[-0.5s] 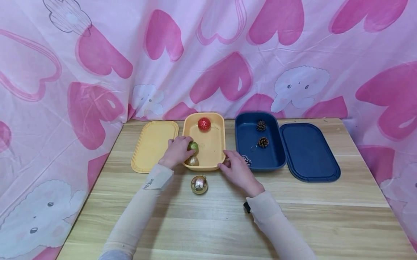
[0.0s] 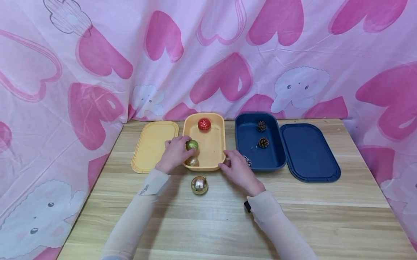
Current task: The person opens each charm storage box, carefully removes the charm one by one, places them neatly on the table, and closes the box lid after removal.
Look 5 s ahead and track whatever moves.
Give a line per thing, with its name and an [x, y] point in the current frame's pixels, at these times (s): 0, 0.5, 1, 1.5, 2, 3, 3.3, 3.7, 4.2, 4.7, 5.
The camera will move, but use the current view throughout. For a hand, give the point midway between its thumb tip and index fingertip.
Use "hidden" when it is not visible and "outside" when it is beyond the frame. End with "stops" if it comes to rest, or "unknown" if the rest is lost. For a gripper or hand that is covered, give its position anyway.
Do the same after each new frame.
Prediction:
green glitter bauble: [192, 146] [190, 145] [193, 151] [202, 167] [214, 181] [225, 192] [226, 190] [229, 189] stops
left hand: [193, 145] [191, 144] [194, 151] [203, 169] [216, 185] [228, 194] [230, 192] [232, 190] [232, 188] stops

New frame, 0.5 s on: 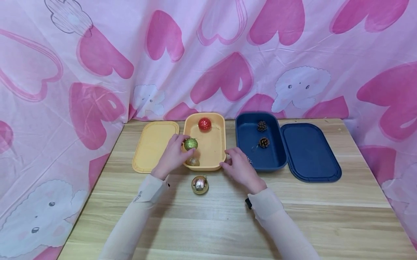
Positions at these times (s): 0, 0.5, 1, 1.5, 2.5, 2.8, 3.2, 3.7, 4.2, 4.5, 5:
green glitter bauble: [191, 145] [194, 151] [202, 167] [214, 181] [226, 192] [227, 190] [230, 188] stops
left hand: [192, 144] [195, 151] [204, 169] [217, 184] [229, 194] [230, 192] [232, 190] [232, 188] [232, 187] [229, 186] [187, 156]

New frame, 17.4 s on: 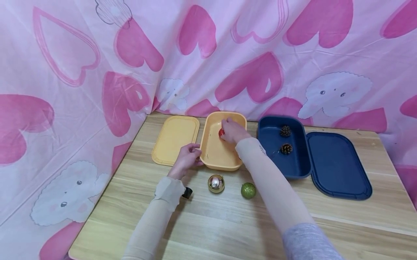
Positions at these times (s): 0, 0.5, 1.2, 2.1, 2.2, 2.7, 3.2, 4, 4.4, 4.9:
red bauble: [223, 134] [223, 135] [223, 135] [236, 133] [239, 133] [251, 136] [272, 154] [308, 187] [308, 198] [302, 200]
right hand: [223, 132] [222, 136] [220, 136] [232, 134] [234, 133] [246, 136] [270, 155] [308, 189] [307, 200] [301, 200]

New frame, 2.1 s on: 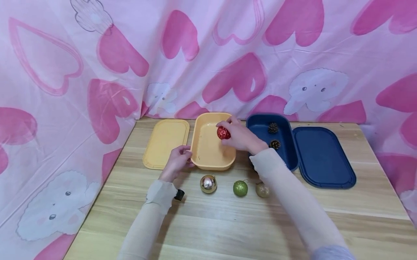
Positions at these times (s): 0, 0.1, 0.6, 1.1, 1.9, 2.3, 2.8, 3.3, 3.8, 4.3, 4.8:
red bauble: [223, 132] [226, 132] [237, 135] [257, 151] [293, 180] [294, 192] [289, 194] [290, 193] [290, 192] [290, 191] [286, 188]
right hand: [219, 134] [221, 133] [233, 135] [256, 152] [294, 183] [294, 194] [289, 194] [289, 192] [289, 191] [289, 189] [289, 187]

